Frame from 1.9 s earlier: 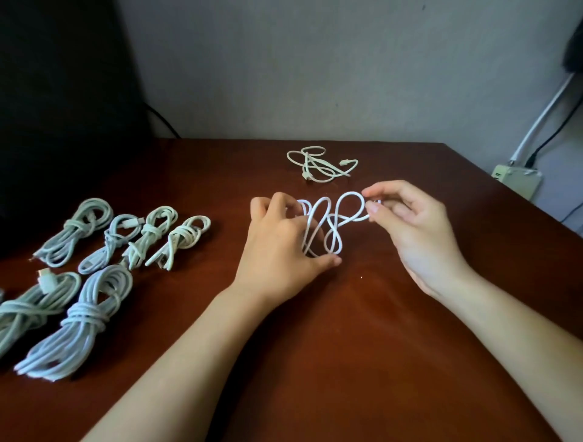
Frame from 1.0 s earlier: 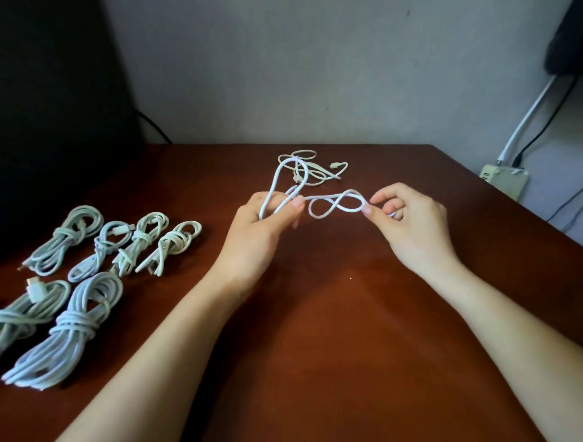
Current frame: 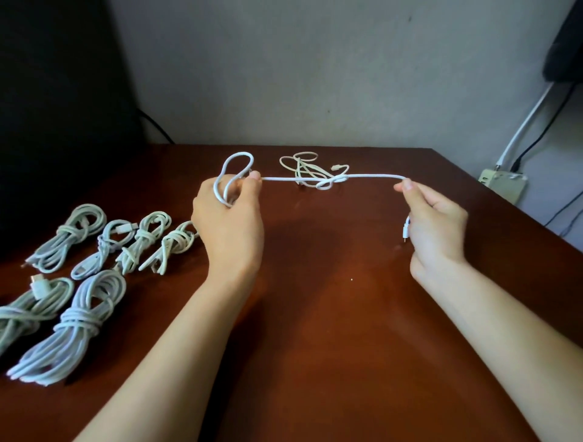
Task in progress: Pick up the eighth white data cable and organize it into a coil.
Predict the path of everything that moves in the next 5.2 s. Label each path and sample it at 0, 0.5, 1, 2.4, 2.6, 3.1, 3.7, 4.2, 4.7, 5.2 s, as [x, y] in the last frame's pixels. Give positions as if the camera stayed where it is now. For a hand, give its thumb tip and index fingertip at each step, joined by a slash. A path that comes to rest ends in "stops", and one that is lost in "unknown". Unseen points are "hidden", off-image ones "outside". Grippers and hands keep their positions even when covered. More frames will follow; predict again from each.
white data cable: [282, 180] [284, 178] [282, 190] [299, 204] [312, 215] [334, 216] [360, 219] [352, 182] [342, 200] [332, 201]
left hand: [253, 166]/[254, 191] [254, 163]/[254, 174] [267, 178]/[293, 186] [257, 175]/[282, 203] [288, 188]/[303, 215] [327, 242]/[334, 238] [274, 201]/[280, 182] [220, 195]/[223, 187] [257, 174]/[265, 174] [254, 179]/[261, 187]
right hand: [407, 181]/[397, 181] [414, 185]/[407, 183] [351, 206]/[331, 209] [370, 213]/[382, 219] [367, 217]/[371, 213] [311, 226]/[325, 190] [367, 202]/[391, 161] [380, 193]/[374, 190] [366, 201]/[355, 200] [347, 213]/[335, 194]

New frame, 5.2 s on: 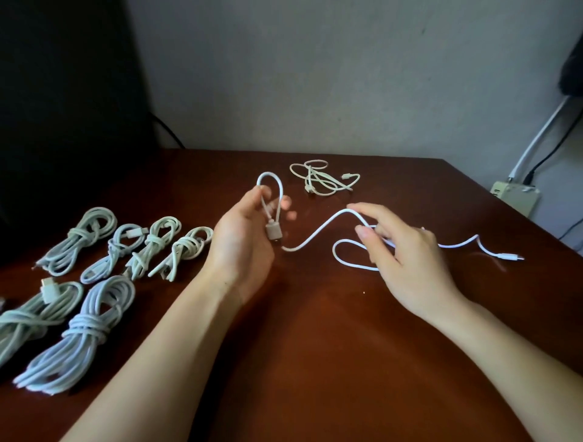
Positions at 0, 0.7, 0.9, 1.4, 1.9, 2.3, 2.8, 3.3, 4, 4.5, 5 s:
white data cable: [346, 211] [345, 226] [342, 234] [332, 226] [321, 203] [312, 218] [313, 213] [273, 205] [291, 203] [308, 217] [305, 216]
left hand: [266, 187]/[274, 196] [309, 220]/[333, 217] [320, 238]/[343, 235] [323, 230]/[350, 237] [292, 191]/[310, 207] [343, 210]/[340, 215] [318, 210]/[347, 221] [269, 189]/[304, 192] [295, 192]/[319, 200] [308, 203]/[329, 214] [310, 206]/[325, 213]
right hand: [360, 224]/[348, 205] [383, 208]/[372, 199] [376, 212]/[366, 203] [375, 213]/[367, 211] [355, 232]/[344, 233] [330, 256]/[322, 253] [316, 268]/[315, 252] [332, 257]/[323, 237] [339, 250]/[331, 253] [353, 233]/[345, 230] [347, 237]/[341, 243]

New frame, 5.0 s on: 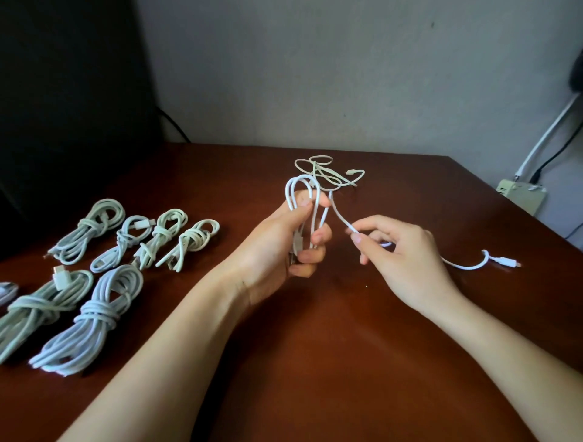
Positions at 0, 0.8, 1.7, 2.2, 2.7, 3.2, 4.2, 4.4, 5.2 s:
white data cable: [310, 210] [300, 201] [312, 197] [320, 217] [319, 217] [312, 206] [306, 217] [327, 227] [357, 258]
left hand: [315, 200]/[330, 206] [308, 208]/[318, 222] [318, 194]/[331, 218] [354, 228]/[357, 258] [355, 221]/[331, 216] [338, 220]/[349, 225] [318, 232]/[318, 242] [336, 236]/[342, 246] [347, 298]/[373, 284]
right hand: [351, 231]/[345, 236] [348, 230]/[342, 230] [343, 238]/[334, 228] [336, 254]/[319, 237] [338, 247]/[328, 244] [347, 235]/[338, 231] [330, 259]/[342, 262] [327, 265]/[339, 265] [352, 230]/[367, 227]

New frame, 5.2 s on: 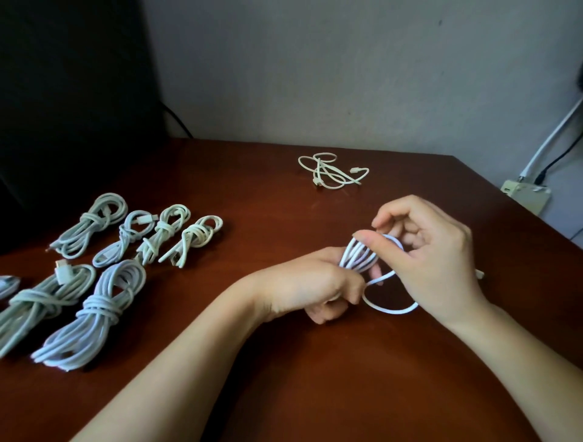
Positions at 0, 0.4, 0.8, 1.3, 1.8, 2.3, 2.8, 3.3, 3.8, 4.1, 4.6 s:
white data cable: [363, 257] [322, 212] [306, 205] [322, 211] [338, 230] [346, 232] [303, 199] [259, 182] [248, 192] [294, 217] [336, 249]
left hand: [352, 297]/[379, 283] [330, 247]/[355, 237] [311, 231]/[347, 221] [330, 239]/[349, 246] [358, 251]/[356, 268] [353, 236]/[354, 268] [322, 202]/[334, 214] [277, 180]/[280, 195] [264, 171]/[272, 184] [310, 189]/[323, 223] [341, 187]/[371, 273]
right hand: [358, 228]/[374, 226] [367, 226]/[370, 195] [341, 250]/[334, 242] [362, 224]/[346, 227] [360, 223]/[358, 268] [345, 237]/[357, 277] [359, 225]/[346, 239] [349, 248]/[334, 235] [362, 226]/[341, 235] [376, 216]/[358, 212] [378, 213]/[367, 214]

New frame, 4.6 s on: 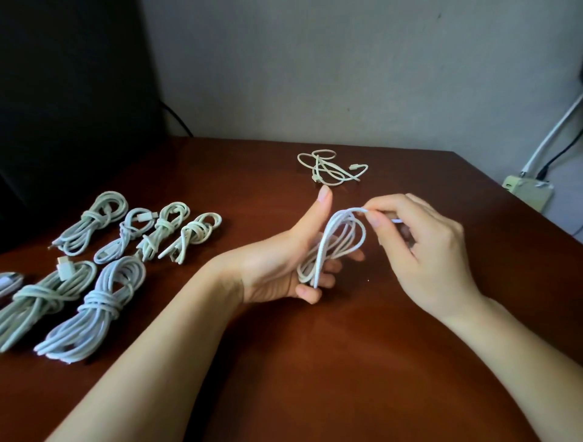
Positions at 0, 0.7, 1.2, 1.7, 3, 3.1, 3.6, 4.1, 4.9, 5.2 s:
white data cable: [332, 244] [334, 248] [345, 247] [352, 247] [308, 219] [304, 217] [291, 204] [342, 235] [360, 242] [343, 225]
left hand: [335, 182]/[367, 268] [354, 289]/[376, 285] [346, 289]/[357, 280] [361, 275]/[377, 284] [291, 198]/[304, 232] [286, 210]/[297, 225] [279, 198]/[307, 209] [330, 228]/[347, 236] [344, 225]/[352, 245] [325, 209]/[328, 210]
right hand: [373, 208]/[364, 209] [344, 237]/[331, 219] [351, 230]/[342, 228] [359, 216]/[356, 236] [339, 250]/[325, 249] [335, 252]/[321, 252] [325, 260]/[311, 251] [370, 213]/[366, 214] [373, 232]/[360, 227] [334, 259]/[331, 258]

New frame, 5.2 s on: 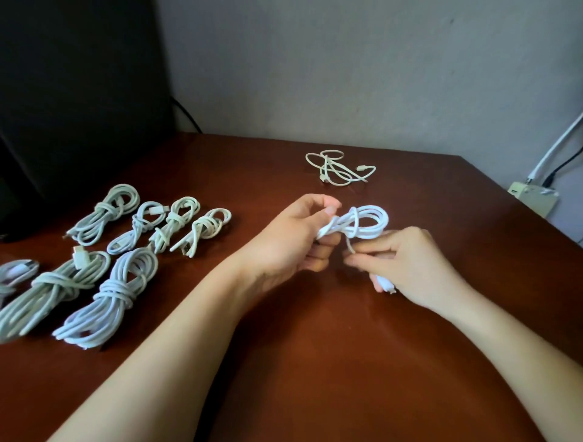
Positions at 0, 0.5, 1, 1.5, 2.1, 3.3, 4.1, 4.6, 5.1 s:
white data cable: [353, 224] [320, 216] [336, 250] [366, 262] [365, 236] [351, 218] [358, 214] [359, 210] [372, 201]
left hand: [335, 208]/[339, 209] [297, 199]/[303, 203] [338, 225]/[333, 224] [356, 241]/[357, 242] [347, 217]/[355, 236] [345, 196]/[340, 231] [350, 209]/[345, 226] [345, 208]/[354, 215] [357, 202]/[366, 205]
right hand: [342, 258]/[340, 257] [336, 258]/[327, 264] [346, 248]/[333, 253] [357, 226]/[360, 231] [374, 208]/[366, 218] [345, 238]/[351, 256] [359, 221]/[356, 219] [363, 218]/[352, 230] [375, 209]/[364, 227]

